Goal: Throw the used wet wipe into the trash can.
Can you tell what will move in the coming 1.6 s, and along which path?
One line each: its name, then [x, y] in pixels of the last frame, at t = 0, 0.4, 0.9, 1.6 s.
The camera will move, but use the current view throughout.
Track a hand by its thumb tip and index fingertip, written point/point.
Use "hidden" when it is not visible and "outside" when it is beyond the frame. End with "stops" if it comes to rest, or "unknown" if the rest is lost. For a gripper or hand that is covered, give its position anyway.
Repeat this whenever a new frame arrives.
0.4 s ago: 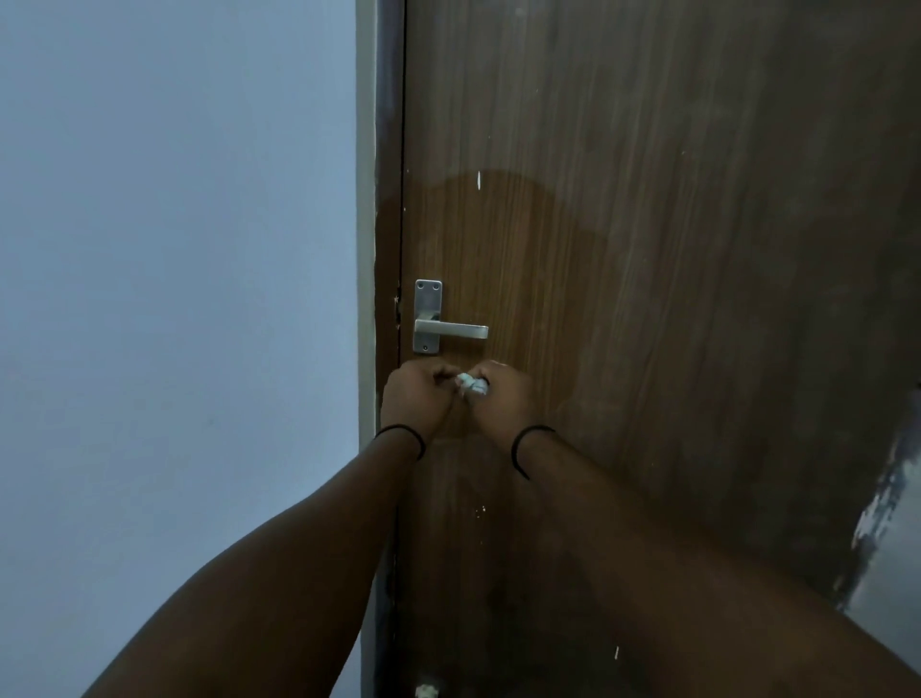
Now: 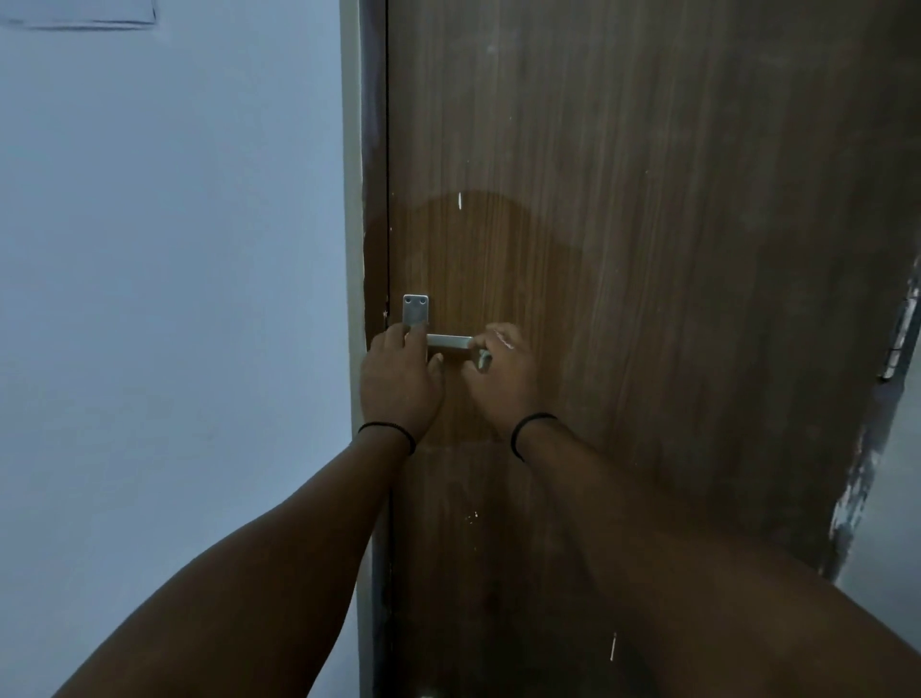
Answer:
crumpled white-green wet wipe: [484, 357] [521, 328] [640, 255] outside
left hand: [438, 351]/[422, 327] [481, 310]/[477, 264] [587, 266]/[599, 216] outside
right hand: [474, 361]/[471, 348] [506, 315]/[503, 302] [645, 253]/[654, 251] outside

